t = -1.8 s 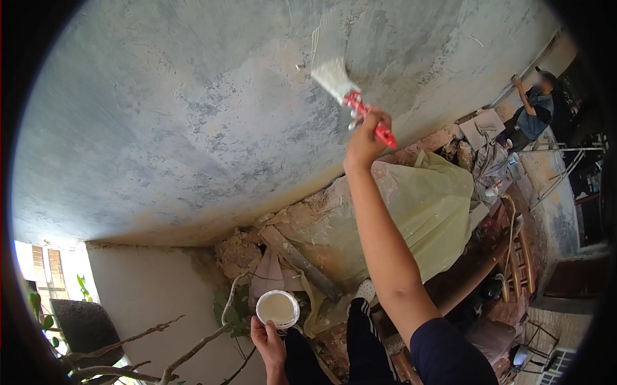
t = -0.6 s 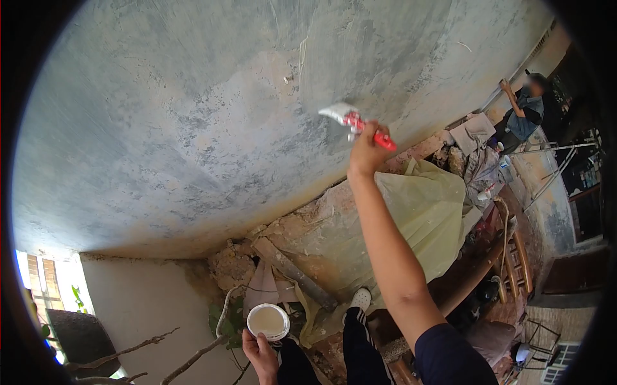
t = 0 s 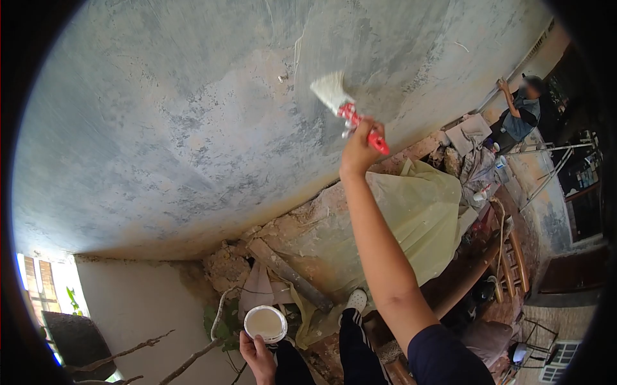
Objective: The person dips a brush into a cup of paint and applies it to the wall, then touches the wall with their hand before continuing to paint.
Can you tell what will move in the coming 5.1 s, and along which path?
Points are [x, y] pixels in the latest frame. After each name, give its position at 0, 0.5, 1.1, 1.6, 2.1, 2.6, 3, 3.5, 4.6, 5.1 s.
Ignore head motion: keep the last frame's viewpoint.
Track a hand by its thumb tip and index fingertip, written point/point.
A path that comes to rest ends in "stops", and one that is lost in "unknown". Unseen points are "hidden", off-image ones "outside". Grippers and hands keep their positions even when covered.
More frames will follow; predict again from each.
red-handled paintbrush: [349, 113] [369, 62] [328, 165] [348, 124] [329, 168] [329, 139] [325, 174] [342, 145] [331, 127] [330, 115]
white paint cup: [265, 325] [261, 327] [265, 329] [265, 324] [265, 325] [263, 322] [264, 324] [264, 322] [260, 327] [252, 328]
left hand: [257, 335]/[260, 334] [253, 336]/[257, 336] [259, 339]/[261, 334] [258, 332]/[261, 331] [257, 334]/[260, 330] [255, 330]/[258, 329] [257, 332]/[259, 329] [257, 330]/[259, 326] [253, 335]/[254, 329] [245, 338]/[248, 335]
right hand: [368, 117]/[361, 123] [402, 68]/[389, 74] [342, 163]/[339, 170] [373, 129]/[362, 132] [342, 167]/[338, 172] [347, 143]/[341, 147] [336, 172]/[333, 177] [359, 150]/[354, 152] [350, 130]/[346, 139] [354, 113]/[347, 120]

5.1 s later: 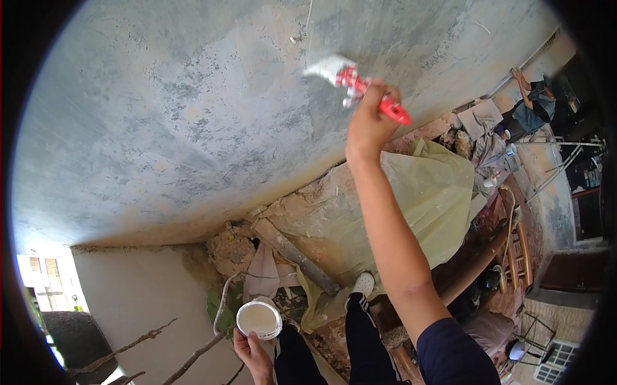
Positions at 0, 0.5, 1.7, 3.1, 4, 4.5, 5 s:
red-handled paintbrush: [352, 81] [342, 65] [387, 8] [371, 101] [367, 100] [344, 147] [342, 152]
right hand: [380, 80]/[371, 88] [366, 71]/[360, 83] [426, 19]/[412, 29] [388, 104]/[383, 111] [384, 103]/[379, 110] [356, 145]/[353, 152] [354, 150]/[349, 156]

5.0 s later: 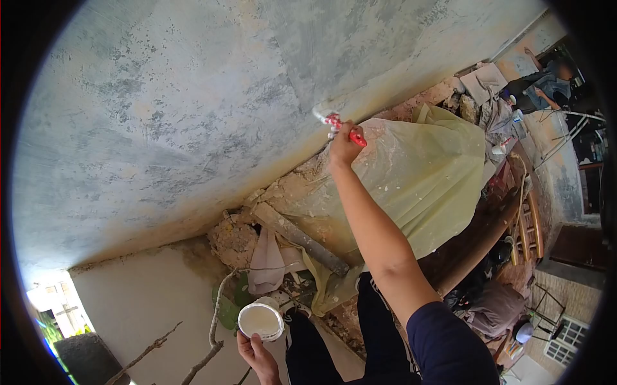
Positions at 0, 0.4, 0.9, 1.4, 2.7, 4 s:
red-handled paintbrush: [335, 124] [379, 81] [344, 105] hidden hidden hidden
white paint cup: [260, 322] [259, 323] [265, 327] [253, 335] outside outside
left hand: [254, 334]/[256, 327] [253, 333]/[251, 324] [258, 340]/[259, 331] [247, 344]/[250, 338] outside outside
right hand: [350, 121]/[345, 128] [399, 92]/[386, 93] [365, 105]/[361, 110] unknown

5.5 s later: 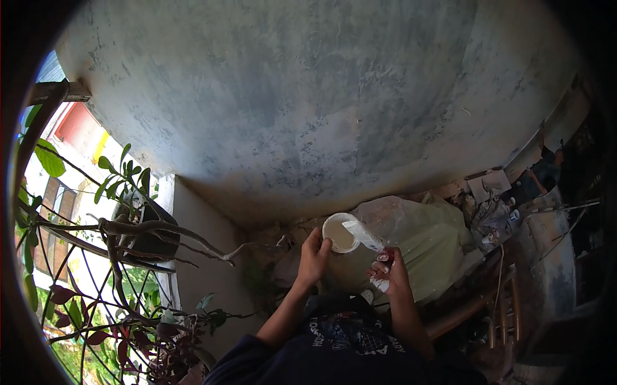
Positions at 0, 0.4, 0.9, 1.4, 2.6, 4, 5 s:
red-handled paintbrush: [374, 245] [372, 247] [370, 244] [369, 245] [363, 239] [366, 247] [366, 255]
right hand: [387, 247]/[387, 254] [382, 251]/[384, 258] [381, 250]/[382, 257] [378, 249]/[380, 255] [376, 241]/[376, 253] [377, 247]/[378, 256] [377, 254]/[377, 260]

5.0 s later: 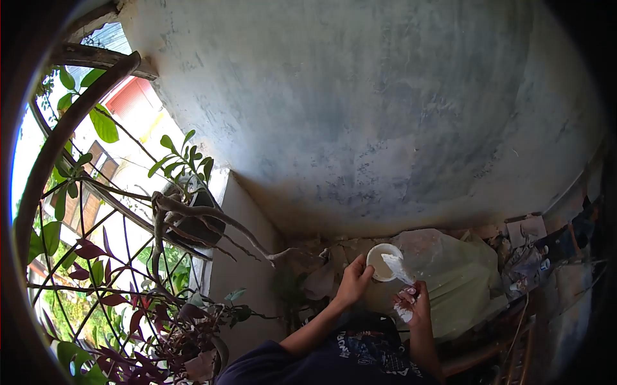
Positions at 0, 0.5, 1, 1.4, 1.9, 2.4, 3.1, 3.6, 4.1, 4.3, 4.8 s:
red-handled paintbrush: [405, 279] [407, 276] [404, 276] [414, 262] [423, 198] [414, 168] [409, 173] [412, 167] [417, 177] [415, 185] [413, 180]
white paint cup: [385, 262] [384, 262] [382, 260] [372, 253] [370, 234] [354, 259] [348, 263] [346, 264] stops
left hand: [371, 266]/[374, 264] [371, 266]/[372, 261] [370, 263]/[365, 254] [362, 257]/[365, 254] [362, 238]/[366, 237] [347, 262]/[350, 260] [341, 265]/[344, 265] [339, 266]/[343, 266] stops
right hand: [415, 280]/[414, 285] [417, 279]/[416, 287] [415, 277]/[414, 285] [425, 264]/[424, 271] [438, 204]/[429, 208] [422, 177]/[419, 181] [418, 181]/[414, 186] [420, 175]/[416, 180] [423, 185]/[419, 189] stops

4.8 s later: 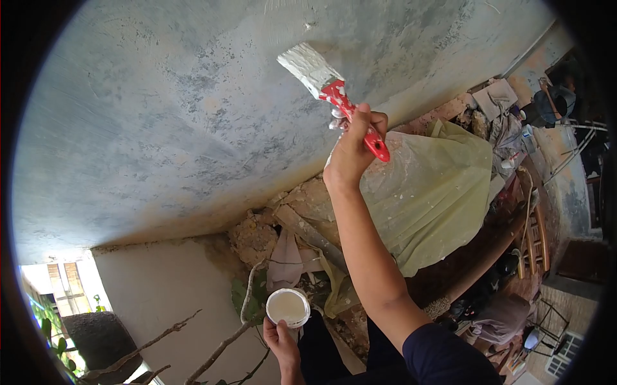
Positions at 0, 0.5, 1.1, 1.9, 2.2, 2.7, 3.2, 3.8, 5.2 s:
red-handled paintbrush: [334, 94] [339, 87] [315, 79] [326, 82] [341, 103] [334, 125] [330, 85] [326, 122] [338, 147]
right hand: [366, 107]/[360, 119] [370, 100]/[363, 113] [318, 96]/[331, 99] [335, 98]/[345, 103] [365, 111]/[361, 123] [349, 129]/[348, 139] [361, 93]/[357, 110] [344, 123]/[341, 134] [348, 146]/[348, 154]

